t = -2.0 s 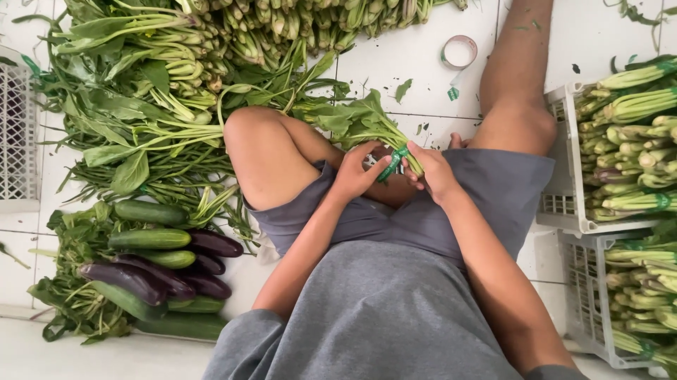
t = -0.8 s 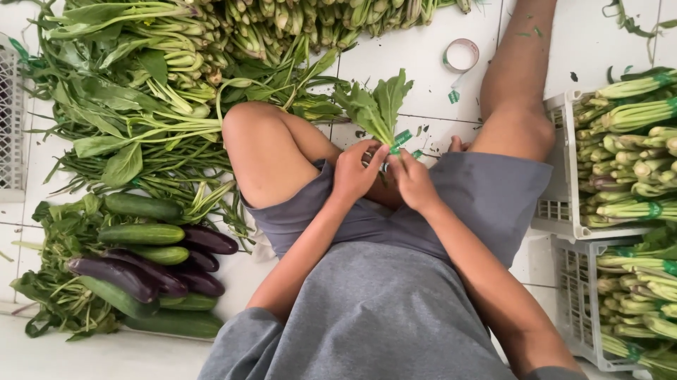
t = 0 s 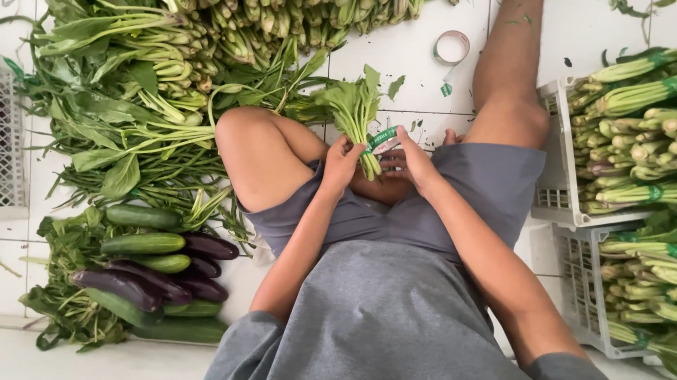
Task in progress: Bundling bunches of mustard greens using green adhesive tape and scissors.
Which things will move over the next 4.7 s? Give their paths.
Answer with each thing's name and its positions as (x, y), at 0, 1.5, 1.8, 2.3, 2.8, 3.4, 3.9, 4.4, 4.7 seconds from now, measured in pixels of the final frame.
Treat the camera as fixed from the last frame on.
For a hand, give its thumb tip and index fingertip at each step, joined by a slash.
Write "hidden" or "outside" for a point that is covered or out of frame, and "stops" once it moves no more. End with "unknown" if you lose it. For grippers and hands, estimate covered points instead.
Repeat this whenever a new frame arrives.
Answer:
small bunch of mustard greens with green tape: (357, 121) (352, 120) (352, 116) (347, 116) (346, 112) stops
roll of green adhesive tape: (384, 140) (393, 134) (386, 135) (377, 141) (372, 136) stops
scissors with black and blue handles: hidden (386, 161) (386, 161) (386, 161) (383, 159) (397, 172) (382, 178) (379, 168) (379, 168)
left hand: (365, 144)/(363, 148) (366, 141)/(365, 144) (350, 135)/(356, 147) (349, 133)/(352, 142) (349, 133)/(354, 145) (347, 132)/(346, 135) (348, 132)/(343, 132) (346, 132)/(350, 135) (345, 132)/(350, 138)
right hand: (401, 125)/(396, 138) (400, 128)/(405, 128) (398, 129)/(396, 138) (400, 148)/(399, 136) (387, 161)/(399, 148) (400, 169)/(396, 153) (385, 179)/(380, 176) (381, 160)/(378, 171) (382, 158)/(376, 168)

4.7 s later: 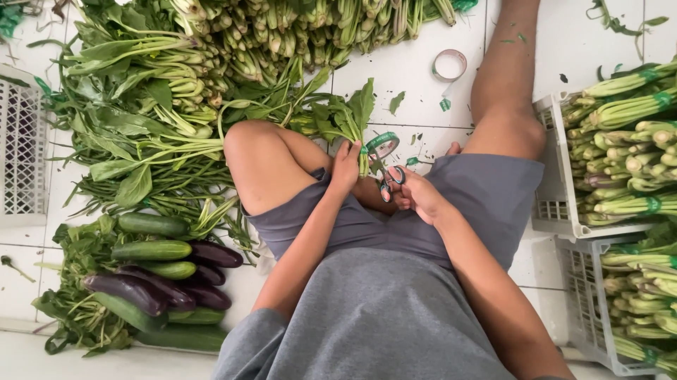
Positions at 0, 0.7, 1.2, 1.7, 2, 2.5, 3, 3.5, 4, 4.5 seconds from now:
small bunch of mustard greens with green tape: (353, 122) (355, 122) (356, 122) (356, 122) (356, 122) (364, 118) (410, 142) (434, 144) (550, 121) outside
roll of green adhesive tape: (383, 145) (384, 146) (386, 150) (386, 151) (388, 145) (391, 105) stops
scissors with black and blue handles: (387, 177) (378, 177) (377, 178) (378, 177) (386, 176) (383, 143) stops
left hand: (355, 142)/(360, 149) (360, 140)/(364, 147) (359, 141)/(363, 147) (359, 139)/(364, 149) (360, 141)/(363, 147) (367, 143)/(369, 144) (402, 179)/(405, 176) (409, 182)/(407, 178) (485, 170)/(485, 155) (621, 149)/(635, 131)
right hand: (390, 166)/(384, 177) (381, 174)/(380, 182) (378, 178)/(375, 181) (378, 177)/(376, 180) (390, 178)/(392, 168) (391, 165)/(392, 167) (416, 135)/(415, 124) (424, 143)/(444, 130) (526, 123)/(554, 126) (650, 186)/(676, 184)

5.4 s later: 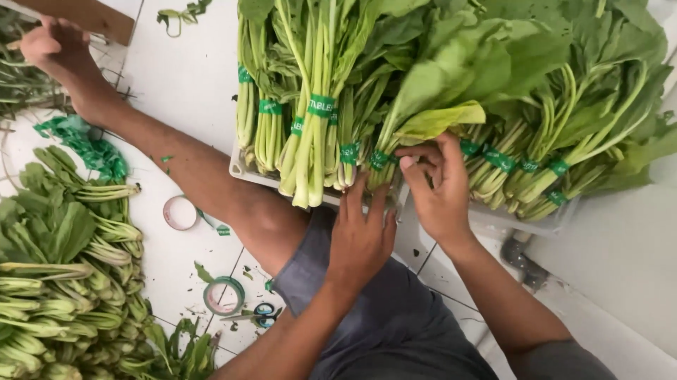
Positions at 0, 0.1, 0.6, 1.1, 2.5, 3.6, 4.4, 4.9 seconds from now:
left hand: (391, 205)/(386, 182) (391, 206)/(386, 184) (370, 241)/(363, 204) (227, 375)/(213, 366) outside outside outside outside
right hand: (405, 158)/(419, 125) (394, 164)/(417, 121) (396, 207)/(406, 204) (238, 323)/(222, 320) outside outside outside outside

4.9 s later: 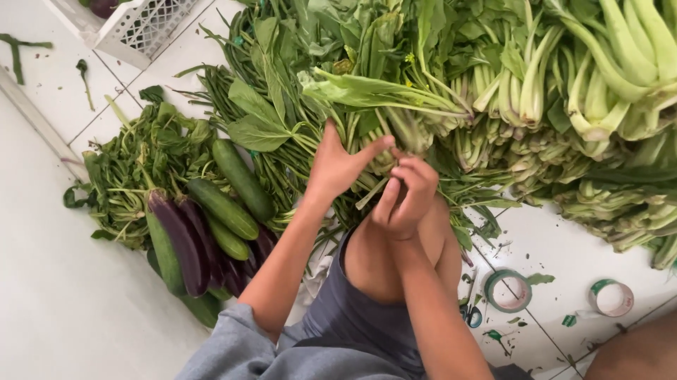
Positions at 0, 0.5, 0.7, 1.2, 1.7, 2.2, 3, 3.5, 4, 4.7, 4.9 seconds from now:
bunch of broad-leaved mustard greens: (391, 116) (391, 116) (373, 103) (374, 113) (370, 118) (368, 112) (427, 125) (383, 117) (401, 98) (386, 109) (391, 112)
small handful of loose mustard greens: (349, 116) (339, 107) (311, 105) (326, 115) (328, 116) (315, 107) (319, 112) (321, 108) (265, 113) (330, 108) (332, 108)
left hand: (389, 137)/(335, 121) (373, 122)/(337, 103) (341, 124)/(313, 106) (351, 147)/(313, 119) (340, 149)/(333, 126) (322, 139)/(300, 119) (331, 146)/(324, 127) (342, 141)/(318, 117) (290, 136)/(277, 138) (353, 135)/(343, 119) (353, 136)/(345, 116)
right hand: (392, 179)/(394, 167) (389, 154)/(379, 152) (386, 152)/(377, 140) (370, 150)/(368, 147) (358, 157)/(384, 142) (351, 150)/(379, 141) (412, 167)/(443, 128) (354, 173)/(382, 154) (376, 133)/(403, 108) (383, 166)/(404, 146) (387, 167)/(409, 146)

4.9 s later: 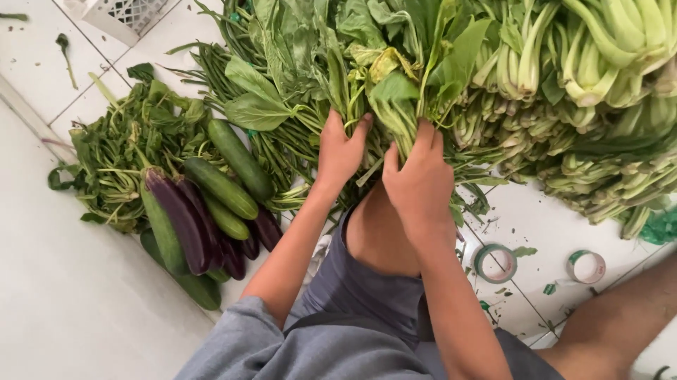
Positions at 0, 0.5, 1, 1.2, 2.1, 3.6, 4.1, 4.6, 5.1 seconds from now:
bunch of broad-leaved mustard greens: (407, 90) (450, 90) (492, 101) (522, 127) (536, 280) (485, 218) (501, 223) (503, 223) (506, 220)
small handful of loose mustard greens: (344, 87) (350, 87) (358, 85) (373, 77) hidden hidden hidden hidden hidden
bunch of dark, partly yellowed mustard greens: hidden hidden hidden hidden hidden (482, 222) (585, 279) (507, 223) (488, 214)
left hand: (362, 117)/(353, 98) (373, 115)/(358, 109) (378, 124)/(360, 127) (406, 138)/(382, 103) (546, 330)/(531, 279) (470, 234)/(482, 243) (476, 226)/(487, 239) (481, 226)/(488, 242) (483, 223)/(495, 238)
right hand: (400, 147)/(422, 126) (446, 137)/(483, 109) (489, 191)/(551, 170) (514, 223)/(566, 207) (511, 337)/(528, 313) (481, 247)/(504, 237) (563, 308)/(565, 299) (476, 257)/(501, 242) (465, 233)/(476, 217)

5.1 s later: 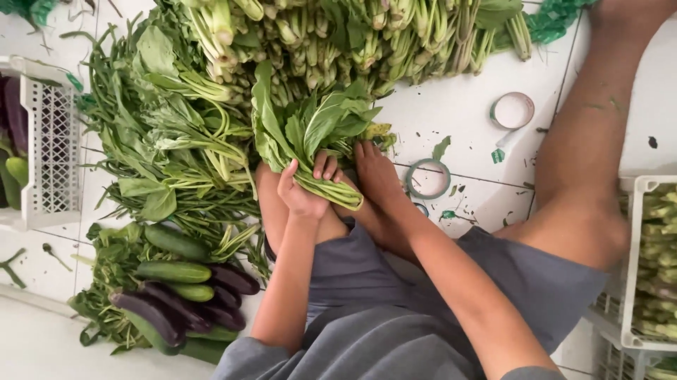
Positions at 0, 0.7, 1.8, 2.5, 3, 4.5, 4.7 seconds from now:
bunch of broad-leaved mustard greens: (305, 146) (305, 145) (283, 148) (294, 146) (215, 172) (437, 185) (434, 183)
bunch of dark, partly yellowed mustard greens: (365, 135) (453, 109) (455, 151) (431, 156) (373, 115) (202, 76) (202, 76)
left hand: (288, 162)/(310, 164) (284, 161)/(306, 162) (262, 159)/(292, 158) (274, 156)/(301, 177) (228, 196)/(253, 217) (433, 217)/(428, 210) (435, 216)/(412, 193)
right hand: (361, 163)/(359, 145) (442, 148)/(452, 131) (442, 173)/(446, 175) (424, 194)/(437, 191) (340, 165)/(347, 152) (487, 168)/(473, 163) (488, 160)/(477, 156)

